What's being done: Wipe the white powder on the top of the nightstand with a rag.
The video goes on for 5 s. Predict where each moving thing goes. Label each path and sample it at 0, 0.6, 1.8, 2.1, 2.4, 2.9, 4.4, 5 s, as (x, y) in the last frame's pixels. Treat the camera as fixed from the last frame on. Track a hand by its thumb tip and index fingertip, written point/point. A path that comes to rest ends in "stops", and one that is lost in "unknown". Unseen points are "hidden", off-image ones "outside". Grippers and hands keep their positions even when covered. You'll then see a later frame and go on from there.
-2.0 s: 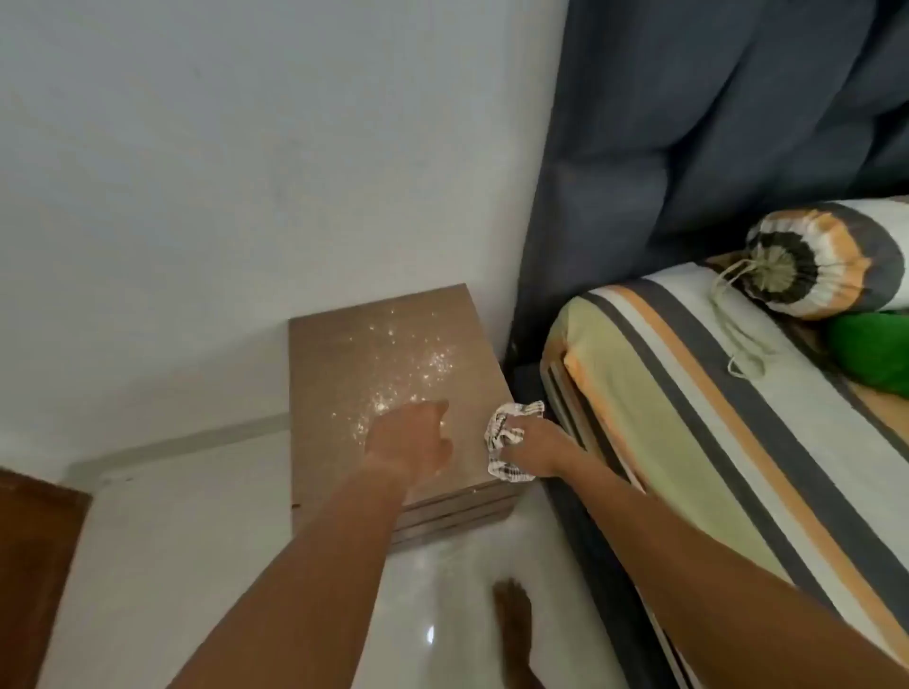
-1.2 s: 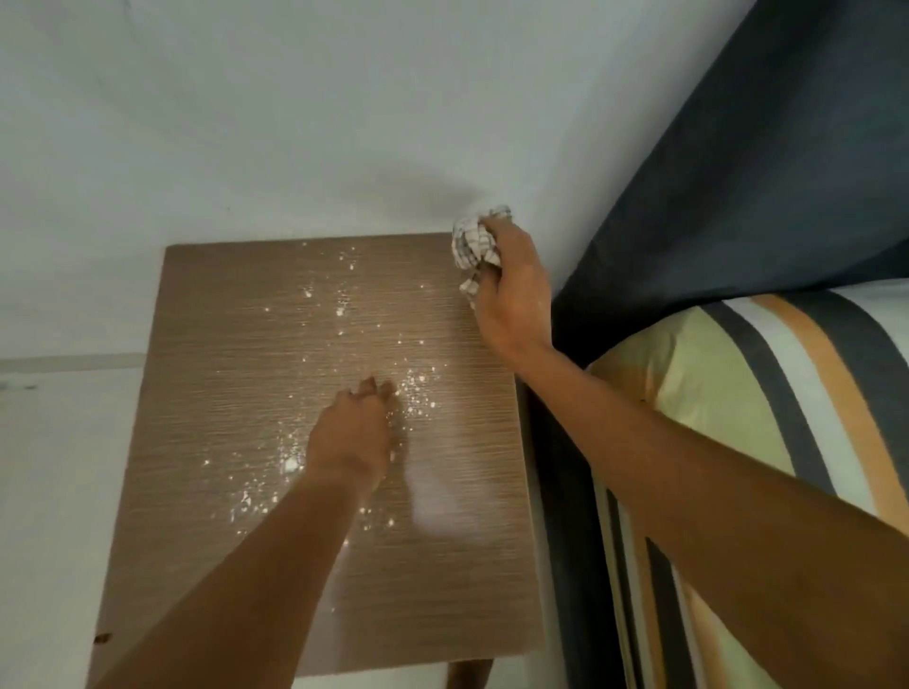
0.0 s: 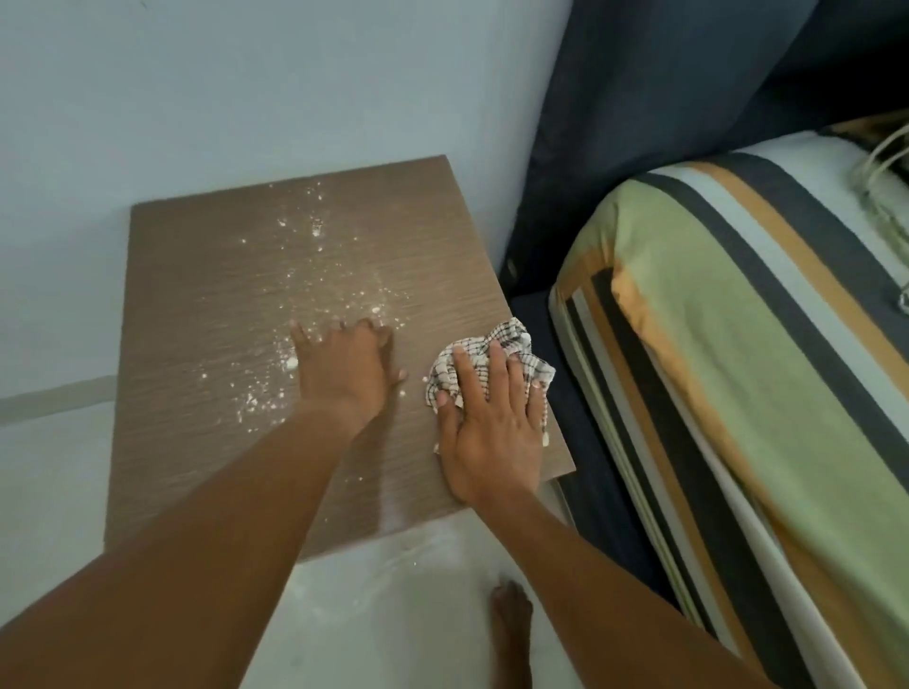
checkered rag: (487, 368) (554, 433) (361, 238) (422, 377) (457, 466) (391, 350) (335, 413) (287, 354)
left hand: (409, 367)/(391, 330) (424, 394)/(401, 386) (346, 290)/(338, 281) (332, 348)/(337, 330) (364, 421)/(357, 378) (355, 395)/(348, 373) (283, 405)/(256, 329) (259, 410)/(224, 364)
right hand: (448, 391)/(463, 349) (547, 460)/(559, 416) (367, 271)/(339, 251) (439, 410)/(394, 390) (472, 508)/(425, 480) (415, 370)/(383, 333) (347, 445)/(302, 431) (320, 373)/(271, 355)

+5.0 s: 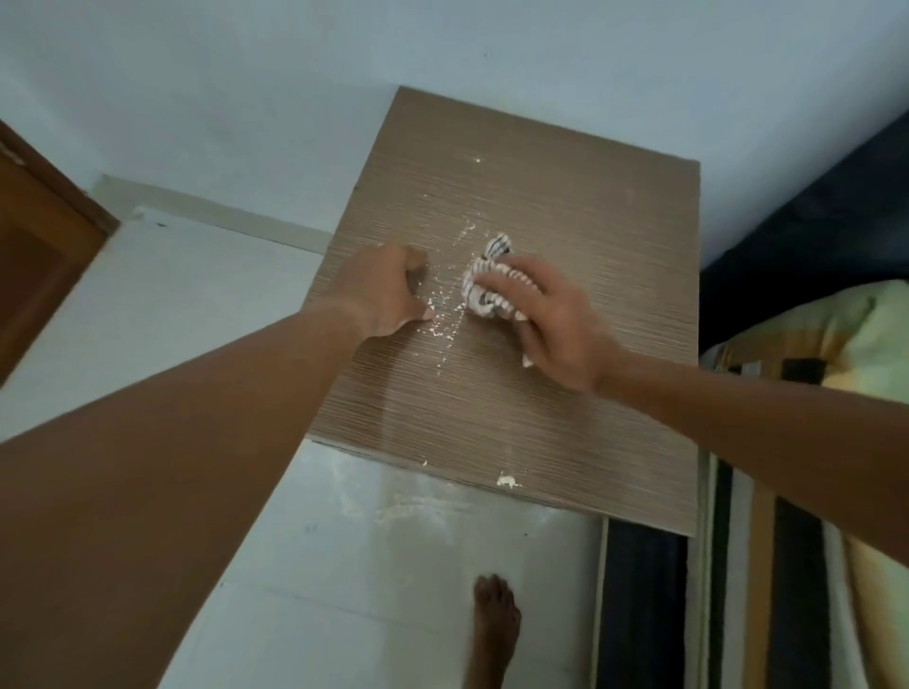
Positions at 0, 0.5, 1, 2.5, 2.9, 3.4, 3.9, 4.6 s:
checkered rag: (493, 281) (512, 134) (440, 233) (384, 123) (311, 288) (291, 402) (513, 445) (559, 399)
left hand: (438, 316)/(424, 261) (430, 317)/(399, 246) (428, 316)/(396, 241) (328, 322)/(309, 310) (303, 334)/(297, 328) (241, 424)/(252, 397) (404, 465)/(415, 423) (470, 425)/(440, 342)
right hand: (511, 313)/(479, 275) (507, 137)/(516, 112) (435, 264)/(415, 232) (373, 141)/(374, 121) (309, 334)/(286, 301) (297, 457)/(260, 403) (493, 491)/(486, 428) (498, 418)/(514, 358)

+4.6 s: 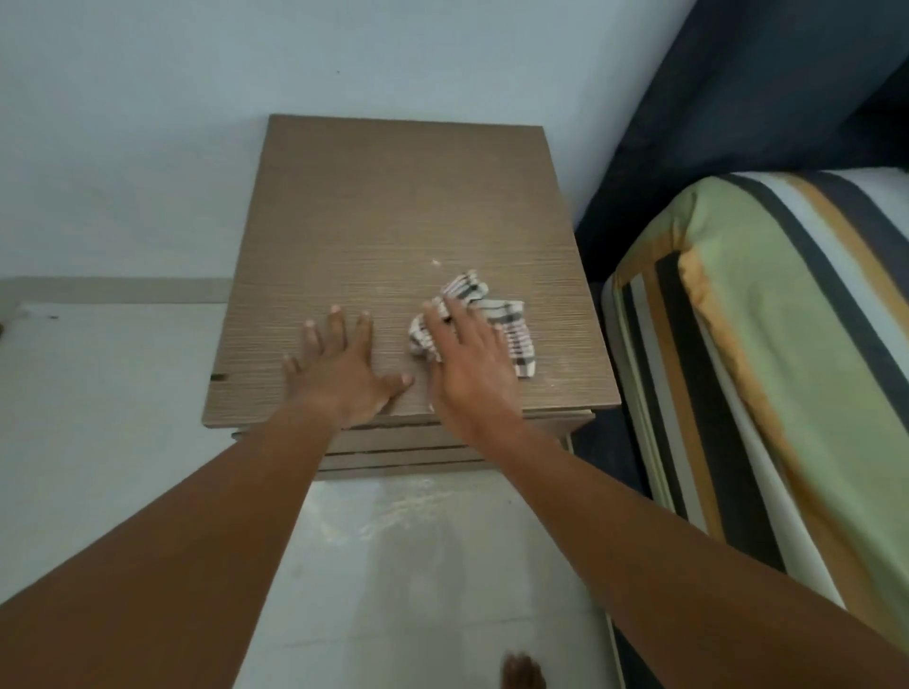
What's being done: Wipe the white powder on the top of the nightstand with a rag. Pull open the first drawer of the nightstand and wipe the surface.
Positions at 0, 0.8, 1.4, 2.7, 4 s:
checkered rag: (476, 321) (584, 300) (393, 274) (605, 381) (368, 416)
brown wooden drawer: (405, 438) (405, 438) (405, 438) (405, 438) (426, 457)
left hand: (409, 369)/(364, 310) (422, 366)/(370, 297) (297, 367)/(259, 341) (358, 416)/(336, 388) (317, 450)/(312, 427)
right hand: (431, 353)/(429, 300) (550, 310)/(570, 279) (342, 303)/(346, 265) (572, 394)/(597, 368) (340, 441)/(338, 415)

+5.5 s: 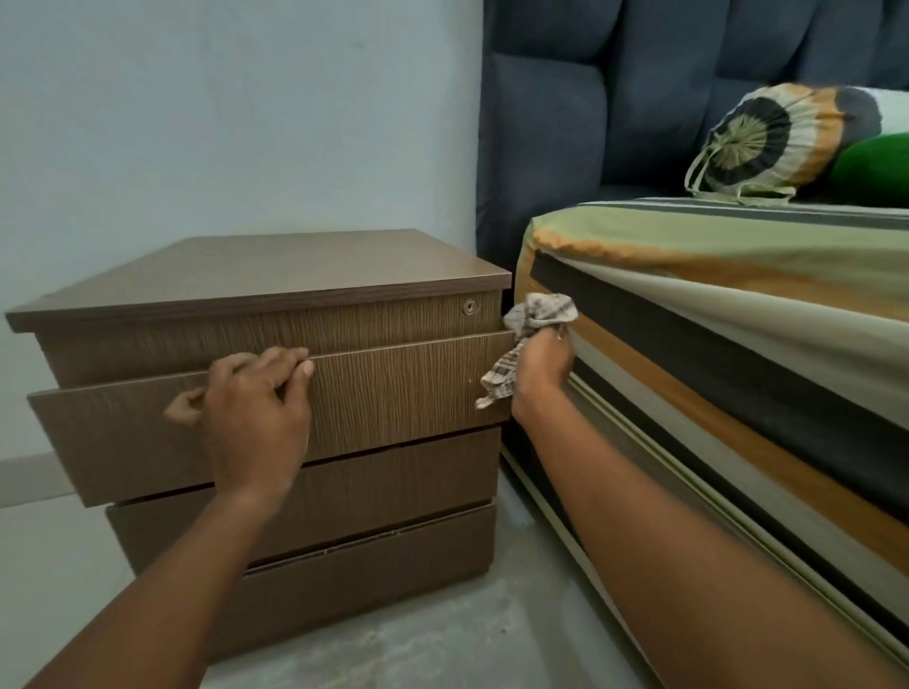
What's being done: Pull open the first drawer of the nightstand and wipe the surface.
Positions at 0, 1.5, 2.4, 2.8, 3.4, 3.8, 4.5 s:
checkered rag: (525, 334) (66, 393) (119, 531) (73, 472) (292, 435) (504, 382) (515, 370)
brown wooden drawer: (313, 408) (335, 425) (327, 428) (318, 432) (345, 410) (324, 409) (316, 418)
left hand: (302, 360)/(298, 348) outside/(32, 437) outside/(48, 451) outside/(18, 447) (164, 428)/(116, 368) (310, 371)/(311, 364) (324, 392)/(304, 358)
right hand: (548, 323)/(524, 317) (29, 490)/outside (145, 564)/(95, 551) (22, 525)/outside (281, 467)/(268, 406) (501, 388)/(532, 350) (485, 374)/(527, 353)

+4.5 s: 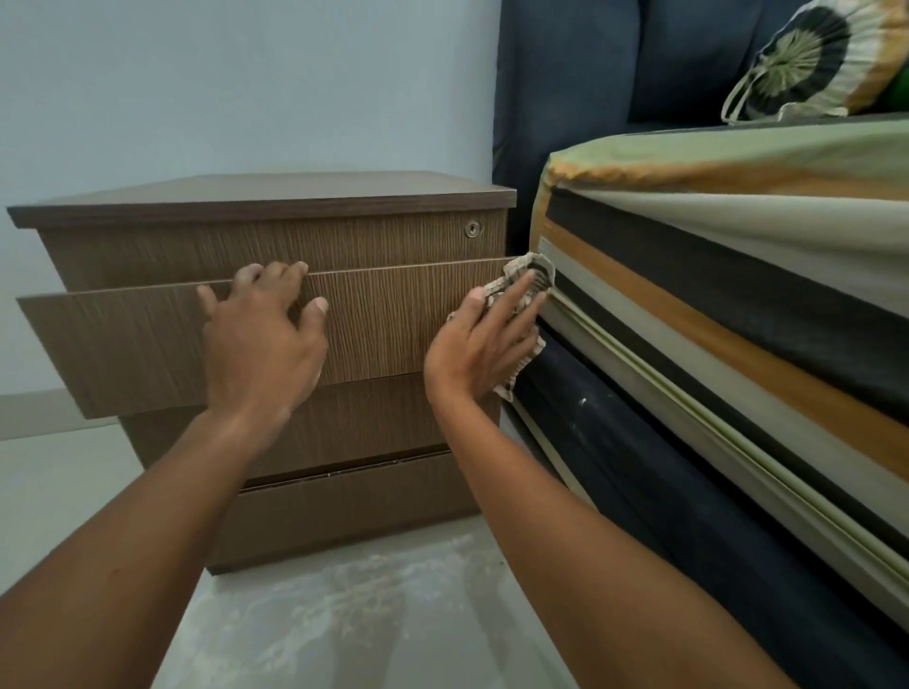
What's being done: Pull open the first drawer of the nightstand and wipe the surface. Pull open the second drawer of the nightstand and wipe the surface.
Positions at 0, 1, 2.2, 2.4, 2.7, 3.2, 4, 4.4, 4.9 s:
checkered rag: (517, 291) (507, 334) (444, 370) (325, 394) (180, 424) (171, 464) (393, 404) (472, 398) (436, 449)
brown wooden drawer: (315, 334) (307, 323) stops
brown wooden drawer: (334, 426) (334, 426) (319, 436) (315, 447) (333, 442) (317, 447) (305, 449) (307, 452) (315, 451)
left hand: (317, 296)/(299, 266) (323, 328)/(296, 254) (259, 405)/(267, 393) (233, 412)/(248, 390) (45, 426)/(109, 421) outside/(120, 417) (269, 407)/(253, 420) (381, 388)/(373, 380) (384, 386)/(380, 382)
right hand: (485, 293)/(531, 275) (493, 338)/(507, 317) (417, 373)/(422, 381) (299, 400)/(312, 405) (155, 434)/(160, 431) (175, 519)/(129, 488) (387, 414)/(382, 380) (502, 386)/(507, 369) (453, 446)/(465, 450)

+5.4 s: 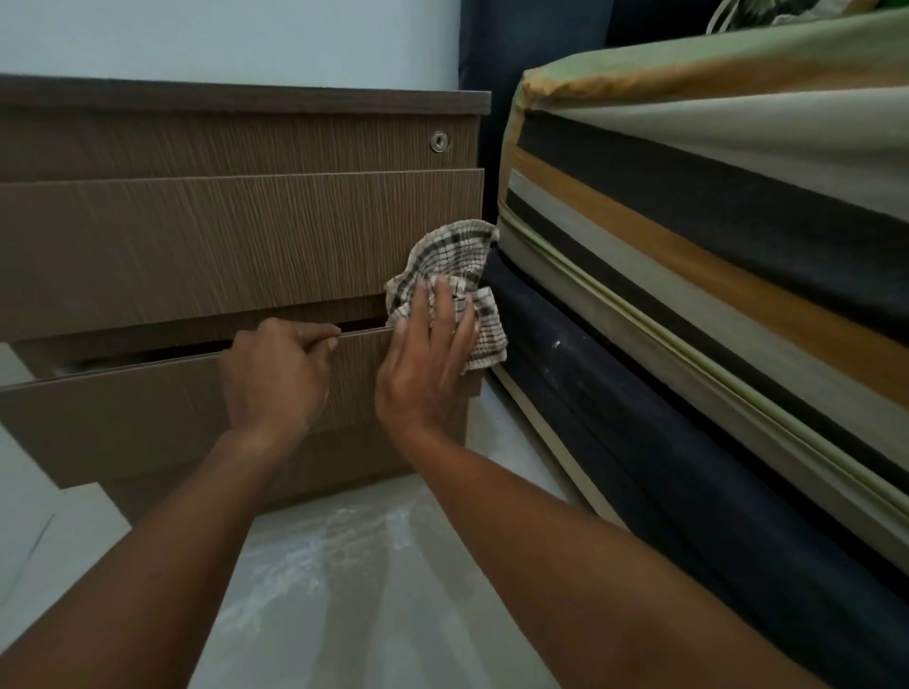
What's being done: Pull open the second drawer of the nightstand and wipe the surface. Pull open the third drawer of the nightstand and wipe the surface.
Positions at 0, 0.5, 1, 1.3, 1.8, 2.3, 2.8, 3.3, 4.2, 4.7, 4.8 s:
checkered rag: (452, 284) (461, 316) (478, 387) (483, 398) (474, 384) (441, 411) (396, 423) (449, 416) (113, 495) (170, 487) (194, 487)
brown wooden drawer: (256, 398) (254, 402) (266, 382) stops
brown wooden drawer: (313, 469) (313, 469) (313, 469) (313, 469) (303, 461) (304, 473) (288, 477) (304, 473) (305, 470) (306, 468) (311, 464)
left hand: (332, 328)/(334, 321) (315, 342)/(334, 320) (346, 389)/(322, 306) (343, 389)/(321, 305) (320, 491)/(287, 415) (269, 488)/(287, 440) (204, 511)/(196, 461) (232, 505)/(217, 465) (40, 481)/(97, 473) (44, 461)/(120, 467) (60, 457)/(121, 467)
right hand: (407, 320)/(425, 286) (427, 343)/(438, 317) (486, 387)/(470, 395) (507, 408)/(494, 409) (502, 390)/(498, 386) (385, 441)/(402, 416) (338, 457)/(325, 423) (474, 400)/(467, 394) (135, 501)/(116, 469) (210, 524)/(148, 506) (250, 522)/(187, 504)

